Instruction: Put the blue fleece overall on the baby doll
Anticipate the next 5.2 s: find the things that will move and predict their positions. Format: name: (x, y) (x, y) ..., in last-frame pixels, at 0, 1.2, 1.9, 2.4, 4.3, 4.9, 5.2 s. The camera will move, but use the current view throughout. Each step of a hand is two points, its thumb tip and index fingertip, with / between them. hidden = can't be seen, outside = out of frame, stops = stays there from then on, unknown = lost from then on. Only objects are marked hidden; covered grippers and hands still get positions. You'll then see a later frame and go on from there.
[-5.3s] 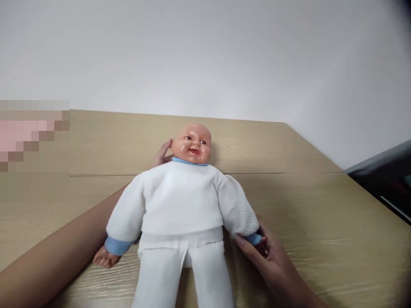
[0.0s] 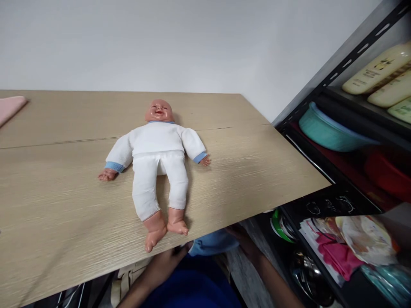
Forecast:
blue fleece overall: (214, 244) outside (166, 217) (163, 160) (171, 140) (174, 128) (176, 123)
left hand: (192, 245)/(193, 234) outside/(206, 254) (148, 162)/(177, 158) (160, 114)/(160, 123) unknown

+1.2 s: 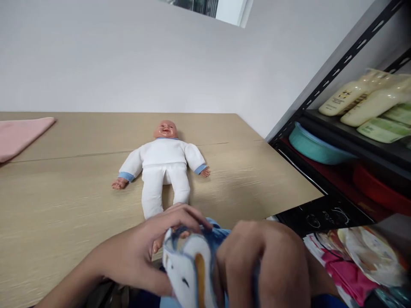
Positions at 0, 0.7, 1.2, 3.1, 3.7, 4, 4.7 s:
blue fleece overall: (202, 274) (178, 202) (172, 167) (177, 153) (181, 143) (182, 140) (183, 146)
left hand: (187, 300)/(205, 234) (167, 166)/(187, 162) (171, 133)/(171, 140) unknown
right hand: outside (181, 163)/(178, 162) (208, 129)/(201, 143) (179, 132)/(173, 134) (192, 154)/(173, 146) (180, 149)/(169, 128) (182, 142)/(177, 138)

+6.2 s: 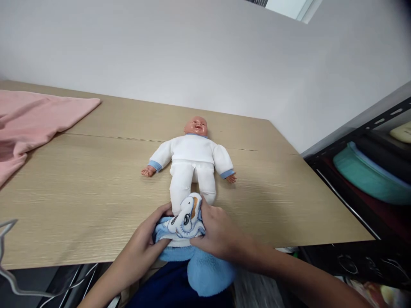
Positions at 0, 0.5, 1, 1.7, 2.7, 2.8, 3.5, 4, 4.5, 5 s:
blue fleece overall: (191, 235) (190, 234) (193, 227) (195, 209) (210, 210) (209, 212) (212, 215) (208, 207) (209, 202) (209, 221)
left hand: (169, 232)/(173, 204) (172, 221)/(173, 197) (169, 217)/(175, 209) (167, 213)/(166, 198) (205, 210)/(205, 185) (214, 214)/(207, 203) (210, 217)/(205, 209) (199, 206)/(197, 201) (207, 209)/(208, 203) (204, 216)/(213, 212)
right hand: (191, 238)/(188, 208) (191, 234)/(185, 202) (190, 228)/(189, 207) (198, 209)/(196, 191) (214, 194)/(213, 190) (214, 202)/(215, 197) (222, 217)/(216, 212) (219, 198)/(207, 198) (221, 205)/(229, 201) (217, 225)/(210, 213)

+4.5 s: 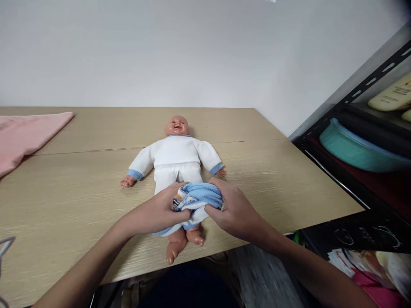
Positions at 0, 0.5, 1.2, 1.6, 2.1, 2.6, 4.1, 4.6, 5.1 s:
baby doll in white top: (177, 159) (177, 159) (175, 161) (177, 160) (176, 161) (176, 158) (176, 158) (177, 145) (175, 140)
blue fleece overall: (193, 205) (196, 225) (197, 220) (194, 214) (192, 207) (193, 202) (179, 187) (178, 180) (178, 177)
left hand: (190, 214)/(192, 207) (190, 221)/(200, 214) (184, 220)/(206, 196) (186, 223)/(204, 191) (196, 212)/(193, 211) (193, 210)/(194, 190) (160, 166)/(156, 167) (163, 156)/(159, 157) (162, 153)/(161, 154)
right hand: (206, 205)/(212, 201) (206, 227)/(198, 215) (209, 234)/(201, 208) (206, 222)/(205, 206) (209, 211)/(207, 201) (206, 189)/(206, 185) (192, 152)/(194, 161) (190, 153)/(194, 156) (195, 157)/(190, 155)

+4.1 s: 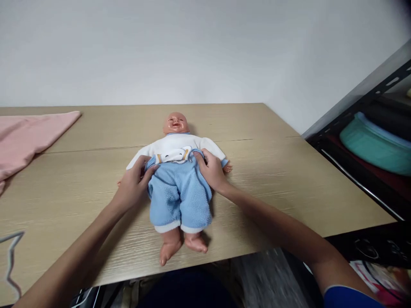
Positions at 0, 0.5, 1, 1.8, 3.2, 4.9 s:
baby doll in white top: (176, 150) (177, 145) (177, 142) stops
blue fleece overall: (179, 188) (178, 181) (178, 178) (184, 175) (185, 180) (185, 174)
left hand: (159, 166)/(156, 167) (163, 156)/(159, 157) (162, 153)/(162, 153) (158, 163)/(164, 151) (162, 157)/(163, 159) unknown
right hand: (193, 152)/(196, 161) (191, 153)/(196, 156) (196, 157)/(192, 155) (206, 152)/(199, 152) (206, 156)/(206, 158) (204, 150)/(199, 156)

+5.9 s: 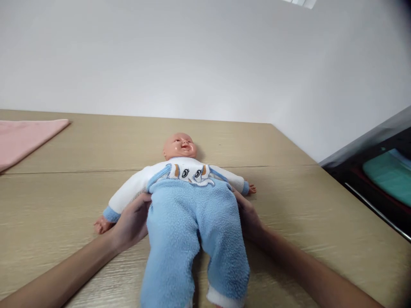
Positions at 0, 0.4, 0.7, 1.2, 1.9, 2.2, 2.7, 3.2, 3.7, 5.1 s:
baby doll in white top: (188, 175) (184, 175) (181, 172) (178, 172) (177, 173) (178, 179) (183, 182) (186, 178) (183, 178) (188, 182)
blue fleece overall: (195, 224) (185, 224) (182, 223) (182, 222) (172, 225) (178, 232) (178, 232) (182, 230) (186, 229) (196, 230)
left hand: (160, 198)/(154, 203) (146, 190)/(146, 191) (144, 180)/(146, 183) (142, 183)/(140, 184) (141, 195)/(138, 193) (143, 205)/(133, 199) (134, 188)/(128, 188) (139, 182)/(133, 184) (142, 171)/(142, 175) (165, 159)/(169, 164)
right hand: (225, 189)/(216, 185) (222, 197)/(219, 195) (217, 181)/(215, 185) (197, 165)/(194, 162) (132, 167)/(124, 165) (170, 168)/(145, 167) (159, 176)/(149, 178) (154, 176)/(151, 180) (152, 173)/(154, 177) (164, 161)/(170, 158)

